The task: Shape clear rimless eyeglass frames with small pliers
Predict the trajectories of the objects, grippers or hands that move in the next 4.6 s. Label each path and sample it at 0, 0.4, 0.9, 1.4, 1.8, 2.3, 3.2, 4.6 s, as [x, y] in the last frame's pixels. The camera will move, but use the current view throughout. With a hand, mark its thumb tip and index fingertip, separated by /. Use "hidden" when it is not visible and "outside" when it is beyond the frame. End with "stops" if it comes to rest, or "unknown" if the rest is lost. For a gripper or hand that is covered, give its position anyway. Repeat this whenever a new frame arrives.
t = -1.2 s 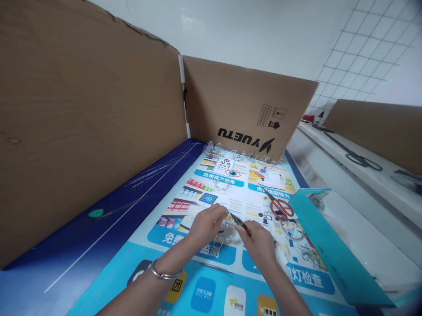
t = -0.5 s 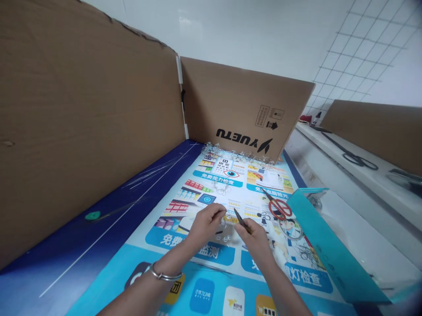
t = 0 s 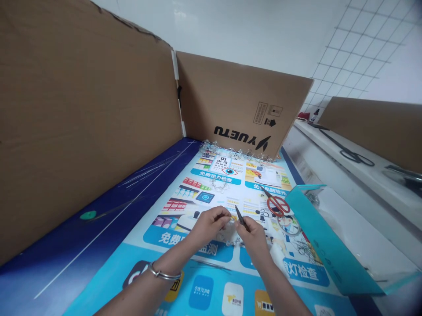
small yellow-handled pliers: [242, 220] [242, 220] [243, 218] [246, 217] [249, 218] [243, 223] [240, 224] [236, 226]
left hand: [227, 218]/[230, 220] [229, 221]/[237, 220] [233, 223]/[234, 220] [231, 220]/[232, 221] [231, 217]/[233, 220] [230, 216]/[232, 220] [222, 210]/[224, 216] [225, 216]/[227, 221]
right hand: [238, 223]/[242, 231] [238, 223]/[239, 230] [240, 222]/[238, 227] [242, 221]/[240, 224] [243, 221]/[242, 223] [238, 226]/[237, 229] [242, 227]/[242, 228] [242, 232]/[240, 230]

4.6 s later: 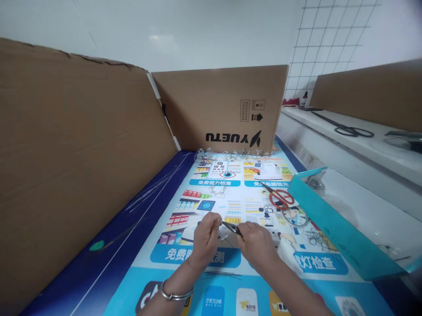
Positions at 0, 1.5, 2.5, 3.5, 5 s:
small yellow-handled pliers: [235, 229] [235, 230] [235, 230] [235, 231] [223, 231]
clear rimless eyeglass frame: [223, 233] [223, 234] [223, 234] [220, 231] [185, 220]
left hand: [218, 221]/[222, 226] [219, 221]/[222, 225] [219, 221]/[222, 225] [215, 216]/[217, 219] [178, 209]/[180, 210]
right hand: [241, 234]/[240, 232] [237, 235]/[239, 235] [239, 235]/[238, 234] [239, 236]/[239, 235] [226, 235]/[232, 232]

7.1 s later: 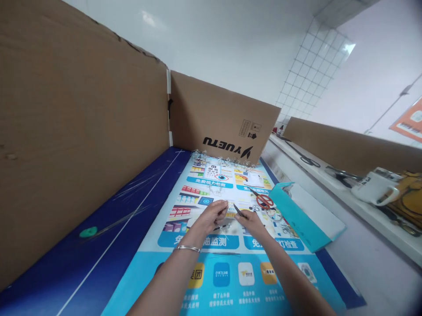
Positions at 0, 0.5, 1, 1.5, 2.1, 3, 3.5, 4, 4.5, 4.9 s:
small yellow-handled pliers: [240, 212] [245, 215] [248, 217] [247, 219] [251, 216] [247, 215] [248, 217] [250, 225] [248, 229] [249, 229]
clear rimless eyeglass frame: [228, 217] [235, 220] [235, 222] [235, 226] [240, 229] [244, 231] [241, 228] [244, 238] stops
left hand: [227, 203]/[225, 210] [235, 205]/[235, 213] [236, 211]/[236, 214] [237, 214]/[237, 215] [242, 218]/[242, 221] [251, 223]/[246, 226] [244, 219]/[243, 221] [248, 231]/[244, 235] [246, 234]/[241, 236] [244, 230]/[240, 232]
right hand: [238, 216]/[238, 221] [244, 217]/[244, 222] [248, 220]/[248, 220] [248, 223]/[247, 222] [251, 220]/[251, 218] [252, 221]/[252, 221] [251, 221]/[251, 219] [250, 231]/[248, 233] [250, 236]/[247, 238] [248, 235]/[249, 239]

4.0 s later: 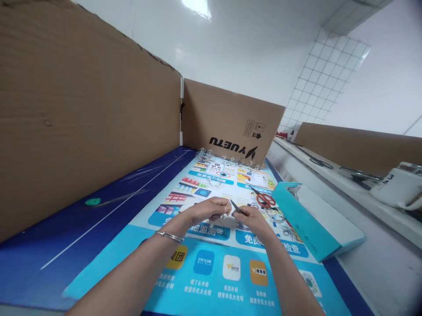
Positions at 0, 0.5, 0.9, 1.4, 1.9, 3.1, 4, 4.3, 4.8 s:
left hand: [230, 209]/[227, 214] [228, 211]/[223, 215] [227, 208]/[224, 212] [226, 199]/[224, 204] [225, 198]/[224, 203] [224, 197]/[226, 202] [223, 196]/[228, 201] [224, 196]/[228, 201] [225, 201]/[227, 201]

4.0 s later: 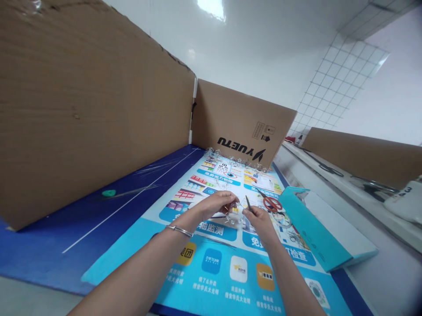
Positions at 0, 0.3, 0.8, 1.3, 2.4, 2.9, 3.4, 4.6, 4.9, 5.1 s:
small yellow-handled pliers: [250, 207] [250, 207] [252, 206] [252, 207] [258, 204] [259, 204] [257, 205] [244, 203] [247, 205] [251, 203]
clear rimless eyeglass frame: [234, 215] [235, 215] [235, 214] [236, 214] [243, 211] [243, 212] [241, 214] [235, 198] [236, 201] [239, 201]
left hand: [235, 197]/[239, 202] [236, 198]/[239, 203] [236, 202]/[239, 203] [236, 203]/[239, 202] [244, 210]/[245, 194] [239, 197]/[245, 197] [239, 198]/[244, 199] [237, 183]/[239, 187] [239, 187]/[241, 192] [240, 186]/[241, 192]
right hand: [246, 211]/[246, 215] [247, 211]/[246, 215] [249, 209]/[248, 214] [248, 208]/[249, 214] [254, 205]/[253, 210] [254, 205]/[253, 210] [252, 207]/[252, 211] [244, 203]/[239, 212] [246, 203]/[240, 212] [248, 202]/[243, 211]

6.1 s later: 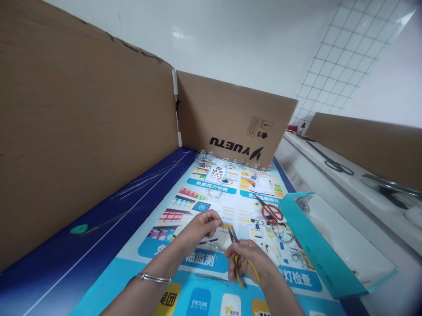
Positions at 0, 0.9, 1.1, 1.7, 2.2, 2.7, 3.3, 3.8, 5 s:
small yellow-handled pliers: [235, 244] [241, 241] [239, 241] [240, 239] [238, 236] [237, 235] [237, 236] [241, 232] [239, 232]
clear rimless eyeglass frame: [221, 241] [224, 249] [224, 248] [222, 237] [221, 242] [219, 247] [218, 250] [223, 242] [223, 241]
left hand: [221, 222]/[221, 224] [230, 234]/[232, 236] [230, 232]/[230, 236] [222, 217]/[221, 221] [223, 225]/[224, 230] [224, 227]/[224, 231] [227, 232]/[225, 236] [224, 224]/[225, 228] [224, 226]/[223, 228]
right hand: [236, 243]/[227, 255] [241, 238]/[232, 250] [240, 240]/[231, 252] [237, 241]/[232, 250] [236, 240]/[236, 233] [236, 240]/[234, 227] [234, 241]/[233, 229] [240, 237]/[241, 226] [240, 237]/[242, 227]

